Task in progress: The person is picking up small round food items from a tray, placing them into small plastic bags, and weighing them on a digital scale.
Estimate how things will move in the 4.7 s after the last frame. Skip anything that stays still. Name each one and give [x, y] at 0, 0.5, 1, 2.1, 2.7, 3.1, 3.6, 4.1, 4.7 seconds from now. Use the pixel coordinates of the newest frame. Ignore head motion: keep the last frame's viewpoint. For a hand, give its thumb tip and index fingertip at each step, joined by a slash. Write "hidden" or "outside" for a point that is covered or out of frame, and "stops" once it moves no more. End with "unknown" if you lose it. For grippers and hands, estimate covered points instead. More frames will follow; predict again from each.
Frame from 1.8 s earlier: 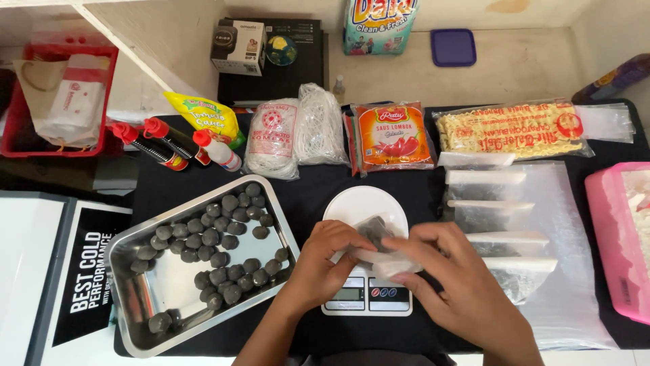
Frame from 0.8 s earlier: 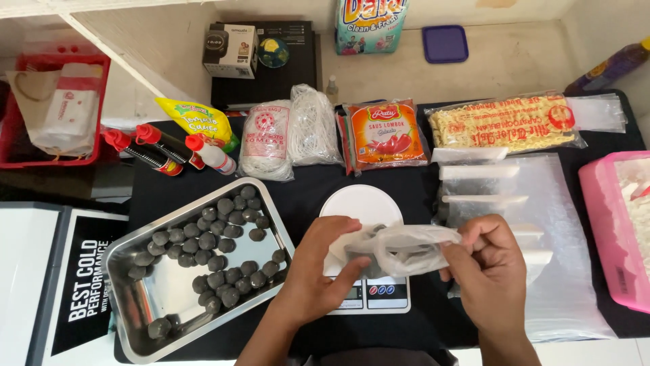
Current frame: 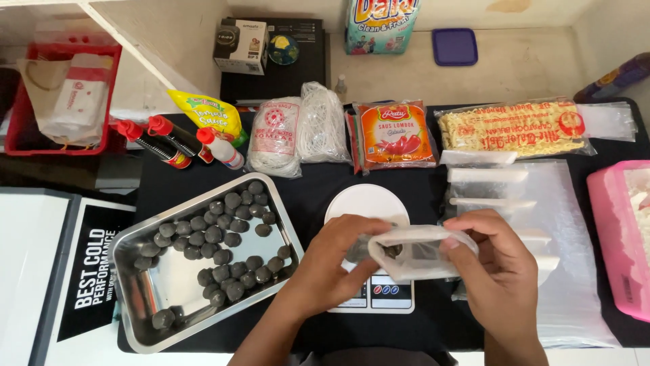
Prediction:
clear plastic bag of dark round balls: [404, 251] [393, 248] [393, 249] [395, 252] [391, 253] [408, 289] [397, 279] [405, 278] [399, 254]
left hand: [384, 260]/[388, 229] [387, 261]/[384, 262] [380, 263]/[372, 259] [368, 252]/[383, 257] [396, 260]/[366, 219] [383, 254]/[398, 260] [393, 266]/[392, 266] [373, 243]/[373, 245] [359, 219]/[367, 217]
right hand: [446, 241]/[449, 227] [393, 254]/[418, 264] [452, 251]/[470, 247] [456, 258]/[438, 262] [444, 273]/[442, 278] [499, 232]/[480, 224] [414, 289]/[402, 259] [449, 275]/[440, 264] [456, 245]/[468, 226]

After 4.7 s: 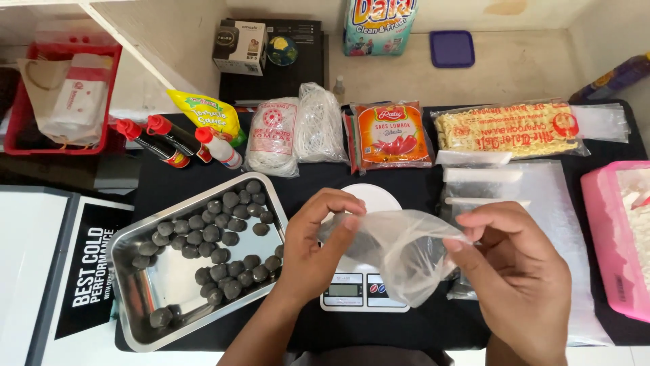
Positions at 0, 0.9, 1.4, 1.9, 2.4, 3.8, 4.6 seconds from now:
clear plastic bag of dark round balls: [394, 250] [394, 245] [400, 239] [412, 252] [410, 263] [368, 184] [359, 167]
left hand: [354, 216]/[363, 213] [355, 286]/[368, 204] [381, 246]/[380, 210] [375, 270]/[348, 257] [390, 308]/[398, 209] [371, 275]/[368, 228] [366, 255]/[363, 214]
right hand: [450, 242]/[461, 223] [463, 228]/[457, 228] [443, 242]/[435, 232] [506, 268]/[502, 259] [440, 256]/[414, 251] [378, 276]/[377, 228] [376, 258]/[375, 212]

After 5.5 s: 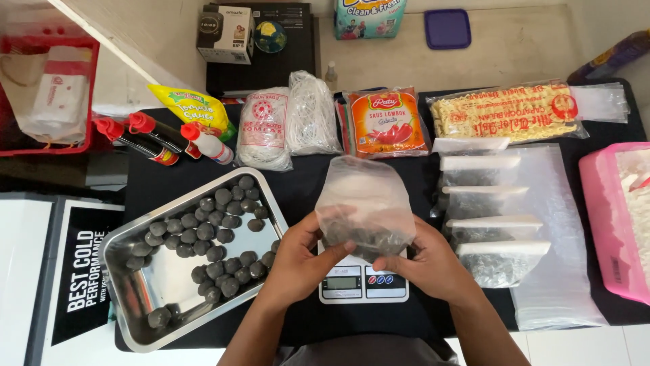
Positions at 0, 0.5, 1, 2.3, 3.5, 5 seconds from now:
clear plastic bag of dark round balls: [365, 210] [372, 212] [374, 214] [371, 204] [363, 205] [366, 195]
left hand: [353, 243]/[353, 212] [352, 225]/[361, 204] [348, 225]/[352, 203] [356, 221]/[357, 212] [330, 233]/[330, 243] [339, 204]/[336, 201]
right hand: [373, 263]/[371, 224] [391, 227]/[382, 201] [407, 213]/[385, 196] [409, 201]/[388, 202] [395, 232]/[398, 251] [396, 198]/[395, 207]

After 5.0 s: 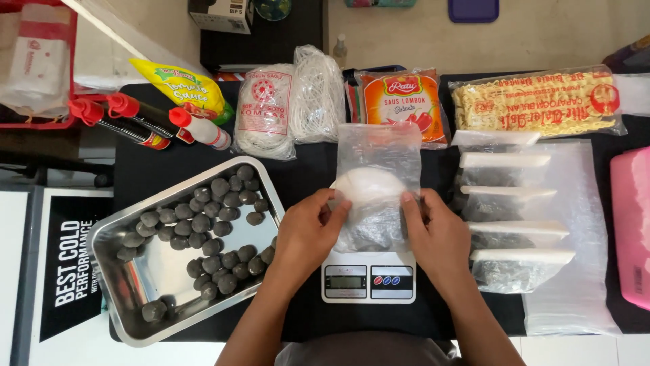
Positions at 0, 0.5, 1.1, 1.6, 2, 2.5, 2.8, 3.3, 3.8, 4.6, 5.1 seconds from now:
clear plastic bag of dark round balls: [376, 193] [379, 193] [395, 229] [405, 257] [404, 252] [396, 222] [381, 204] [371, 203] [371, 201] [387, 220] [395, 240]
left hand: [346, 203]/[343, 199] [353, 207]/[352, 201] [353, 232]/[359, 195] [344, 273]/[357, 282] [350, 261]/[353, 258] [361, 272]/[361, 176] [343, 239]/[343, 219] [335, 235]/[332, 241] [342, 215]/[337, 213] [347, 221]/[342, 206] [342, 219]/[326, 207]
right hand: [409, 198]/[406, 207] [414, 195]/[410, 184] [451, 224]/[471, 184] [501, 265]/[493, 251] [504, 252]/[499, 245] [453, 220]/[438, 211] [397, 241]/[393, 222] [408, 248]/[406, 248] [403, 221]/[408, 213] [436, 216]/[424, 202] [462, 217]/[444, 220]

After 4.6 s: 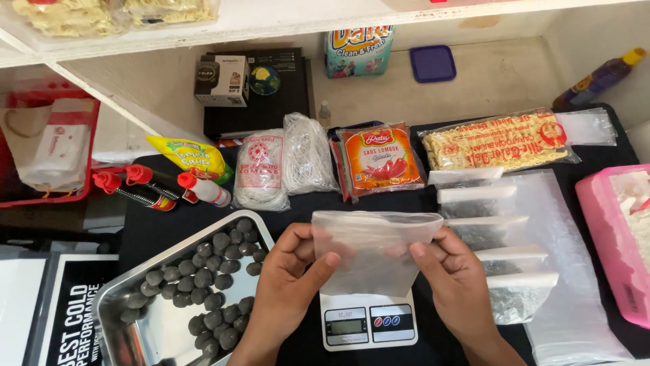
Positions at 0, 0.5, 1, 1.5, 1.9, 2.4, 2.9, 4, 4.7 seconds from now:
clear plastic bag of dark round balls: [373, 252] [379, 267] [385, 267] [381, 277] [374, 281] [369, 275] [382, 273] [375, 271] [375, 270]
left hand: [335, 255]/[331, 242] [329, 250]/[315, 242] [326, 260]/[355, 257] [323, 254]/[350, 256] [322, 263]/[337, 260] [324, 283]/[327, 249] [336, 257]/[337, 259] [312, 258]/[342, 260] [320, 270]/[330, 245]
right hand: [417, 245]/[406, 234] [437, 242]/[424, 247] [443, 227]/[418, 234] [432, 263]/[433, 233] [431, 261]/[417, 253] [424, 249]/[412, 245] [440, 247]/[423, 249] [442, 237]/[418, 230] [426, 255]/[416, 250]

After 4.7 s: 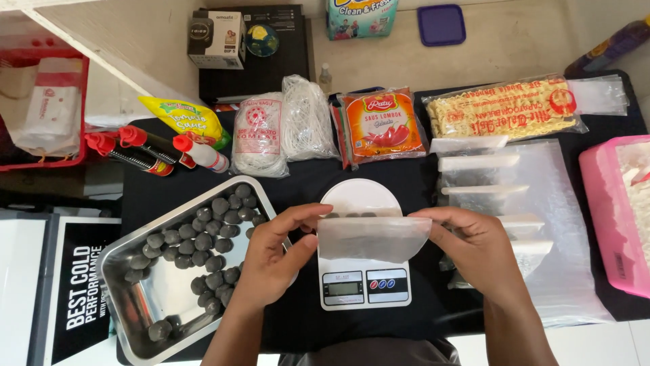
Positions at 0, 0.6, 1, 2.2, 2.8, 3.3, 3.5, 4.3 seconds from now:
clear plastic bag of dark round balls: [372, 236] [378, 235] [373, 233] [365, 233] [365, 231] [364, 231] [364, 230] [359, 232]
left hand: [317, 235]/[327, 210] [339, 241]/[341, 223] [327, 236]/[332, 222] [318, 241]/[340, 232] [318, 249]/[336, 221] [331, 238]/[334, 225] [328, 237]/[332, 224] [328, 250]/[330, 251]
right hand: [422, 223]/[413, 218] [437, 229]/[430, 223] [429, 221]/[419, 224] [419, 237]/[398, 229] [415, 228]/[402, 222] [411, 235]/[402, 230] [413, 233]/[404, 229] [409, 240]/[402, 237]

